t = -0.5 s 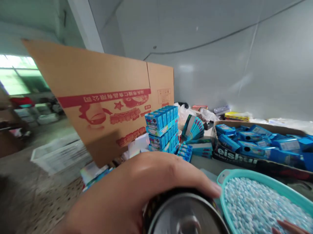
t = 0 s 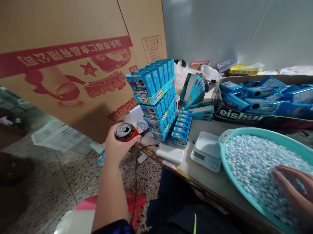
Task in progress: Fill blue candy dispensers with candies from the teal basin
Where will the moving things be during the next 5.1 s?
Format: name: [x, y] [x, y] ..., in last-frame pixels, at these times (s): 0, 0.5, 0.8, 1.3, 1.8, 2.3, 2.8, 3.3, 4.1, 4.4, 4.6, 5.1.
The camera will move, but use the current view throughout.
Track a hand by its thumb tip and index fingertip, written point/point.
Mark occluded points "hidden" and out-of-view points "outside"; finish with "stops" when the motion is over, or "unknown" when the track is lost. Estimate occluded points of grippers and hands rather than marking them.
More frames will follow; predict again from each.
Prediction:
red soda can: [126, 134] [142, 134] [142, 136] hidden hidden hidden hidden hidden hidden hidden hidden hidden
blue candy dispenser: hidden hidden hidden outside outside outside outside [305, 158] [263, 132] [273, 136] [273, 137] [272, 129]
left hand: [139, 136]/[124, 125] [150, 135]/[140, 129] [141, 137]/[131, 139] [220, 159]/[208, 158] [233, 160]/[220, 163] [225, 156]/[214, 162] [224, 154]/[218, 158] [304, 163]/[301, 150] [287, 143]/[261, 121] [287, 146]/[267, 127] [285, 149]/[268, 128] [289, 139]/[268, 121]
right hand: [274, 176]/[271, 171] [276, 175]/[274, 171] [272, 175]/[270, 170] outside unknown

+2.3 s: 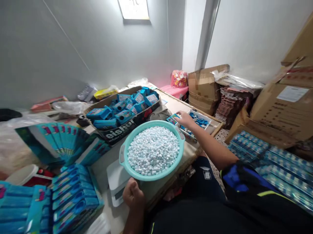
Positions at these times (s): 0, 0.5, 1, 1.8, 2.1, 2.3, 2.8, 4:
blue candy dispenser: [173, 119] [168, 111] [151, 143] [137, 141] [142, 139] [143, 139] [137, 137] [146, 138]
handful of pale blue candies: hidden hidden hidden hidden hidden hidden [160, 143] [151, 123]
left hand: [134, 181]/[137, 194] [131, 182]/[132, 189] [154, 145]/[146, 142] [144, 141]/[131, 136] [147, 140]/[136, 137] [149, 142]/[137, 137] [144, 137]/[132, 134] [151, 141]/[146, 132]
right hand: [176, 119]/[177, 115] [166, 118]/[170, 108] [151, 146]/[146, 131] [157, 164]/[155, 142] [157, 163]/[154, 146] [158, 161]/[155, 148] [158, 148]/[155, 144] [143, 114]/[148, 114]

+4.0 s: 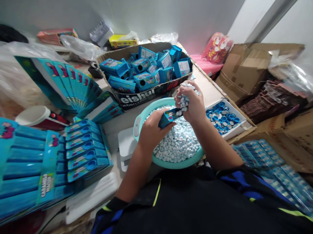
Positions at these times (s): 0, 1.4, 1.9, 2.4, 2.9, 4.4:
handful of pale blue candies: [184, 101] [181, 104] [179, 104] [179, 106] [177, 106] hidden
right hand: [179, 84]/[181, 85] [183, 91]/[181, 94] [183, 92]/[178, 95] [184, 94]/[178, 98] [181, 97]/[174, 100] [172, 106]/[174, 109]

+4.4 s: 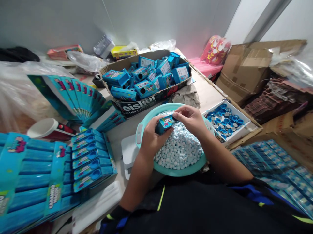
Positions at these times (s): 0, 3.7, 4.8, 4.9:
blue candy dispenser: [166, 123] hidden [161, 114] [161, 114]
silver foil wrapper: hidden [275, 212] [251, 178] [248, 179]
left hand: [173, 129]/[167, 118] [225, 186]/[230, 185] [245, 175]/[241, 176] [244, 174]/[242, 177]
right hand: [172, 113]/[175, 115] [283, 211]/[281, 214] [265, 185]/[251, 174] [263, 182]/[250, 180]

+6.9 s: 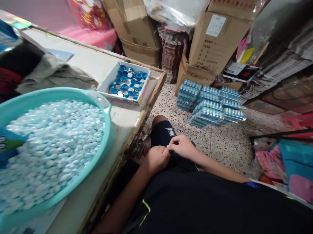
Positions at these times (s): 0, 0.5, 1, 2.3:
silver foil wrapper: [169, 149] [165, 142] [160, 130] [169, 140]
left hand: [167, 151]/[166, 155] [159, 142]/[158, 150] [172, 145]/[167, 140] unknown
right hand: [167, 147]/[168, 151] [169, 141]/[166, 136] [165, 132]/[164, 133] [167, 138]/[164, 143]

